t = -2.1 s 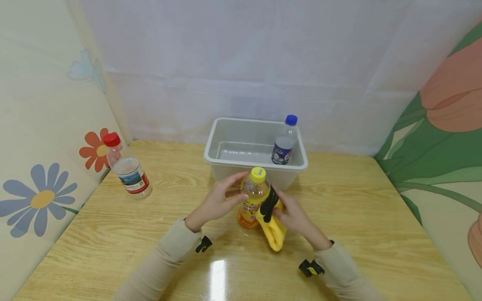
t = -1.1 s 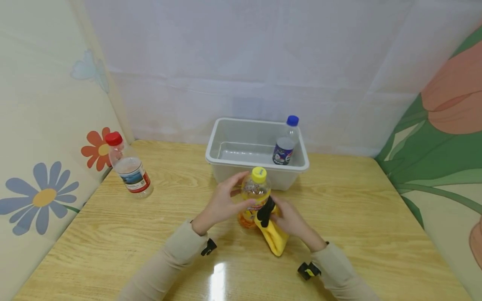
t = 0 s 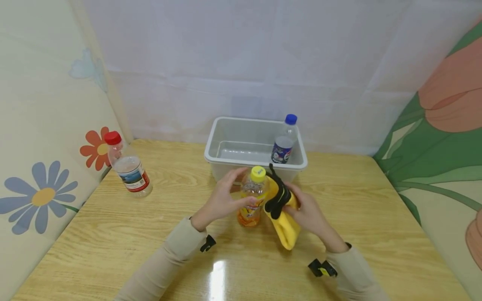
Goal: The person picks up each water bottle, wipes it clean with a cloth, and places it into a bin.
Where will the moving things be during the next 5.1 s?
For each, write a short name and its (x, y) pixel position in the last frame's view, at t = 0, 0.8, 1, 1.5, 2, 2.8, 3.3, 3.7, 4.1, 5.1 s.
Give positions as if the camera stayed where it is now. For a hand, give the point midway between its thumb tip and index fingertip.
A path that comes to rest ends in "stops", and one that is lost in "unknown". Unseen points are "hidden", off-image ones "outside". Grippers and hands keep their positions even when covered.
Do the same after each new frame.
yellow cloth with black trim: (282, 213) (284, 208) (283, 207) (280, 209) (278, 212) (274, 219) (273, 224) (274, 227) (275, 226) (282, 215)
right hand: (288, 197) (291, 190) (287, 190) (283, 190) (281, 191) (278, 196) (277, 202) (275, 204) (275, 204) (287, 196)

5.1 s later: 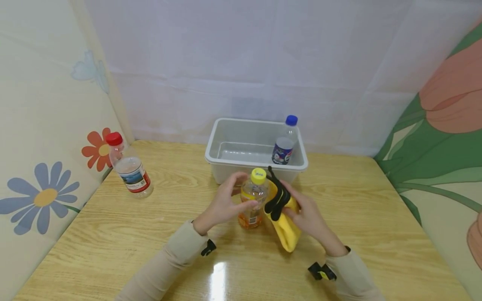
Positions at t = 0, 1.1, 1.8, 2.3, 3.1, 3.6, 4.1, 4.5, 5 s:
yellow cloth with black trim: (282, 216) (280, 208) (277, 213) (273, 222) (273, 226) (278, 224) (282, 215) (284, 211) (284, 206)
right hand: (287, 197) (284, 190) (280, 192) (277, 199) (275, 203) (278, 203) (287, 198) (289, 192) (288, 187)

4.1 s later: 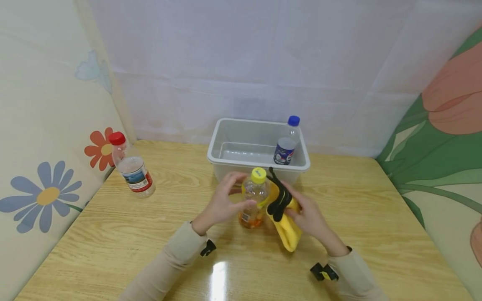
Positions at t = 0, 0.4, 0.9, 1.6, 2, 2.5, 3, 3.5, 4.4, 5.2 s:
yellow cloth with black trim: (284, 216) (286, 211) (286, 206) (280, 209) (278, 216) (274, 223) (275, 228) (278, 227) (285, 206) (276, 205)
right hand: (289, 198) (291, 192) (290, 187) (283, 189) (279, 194) (278, 201) (276, 205) (277, 205) (292, 190) (283, 188)

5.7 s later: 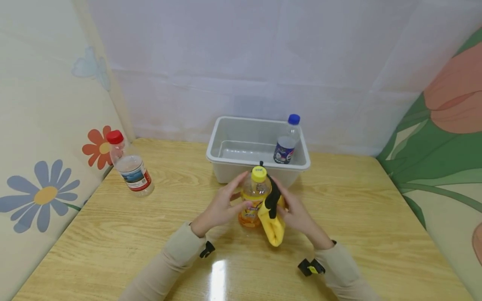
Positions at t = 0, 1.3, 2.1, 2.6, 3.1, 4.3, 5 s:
iced tea bottle with yellow cap: (254, 198) (255, 198) (256, 198) (255, 198) (254, 199) (256, 179) (255, 134)
yellow cloth with black trim: (273, 214) (298, 222) (308, 233) stops
left hand: (254, 189) (254, 189) (254, 189) (254, 189) (254, 189) (254, 168) (252, 118)
right hand: (278, 193) (300, 206) (304, 222) (299, 231) (310, 187) (310, 167) (309, 166)

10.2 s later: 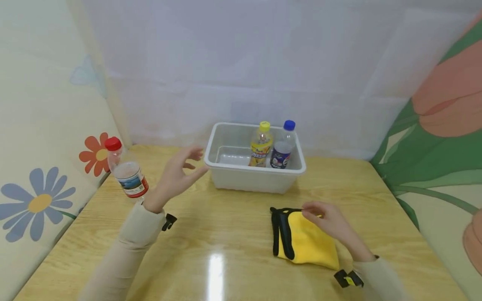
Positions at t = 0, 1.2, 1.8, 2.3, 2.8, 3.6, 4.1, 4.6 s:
yellow cloth with black trim: (304, 237) (304, 237) (303, 236) (303, 234) (303, 231) (303, 230) (304, 228) (303, 226)
clear water bottle with red cap: (128, 172) (128, 172) (128, 172) (130, 171) (141, 171) (165, 173) (185, 181) (206, 187)
left hand: (208, 159) (118, 165) (115, 161) (126, 160) (139, 166) (167, 172) (189, 180) (210, 183)
right hand: (307, 212) (301, 242) (300, 240) (300, 237) (301, 234) (303, 228) (305, 226) (306, 221)

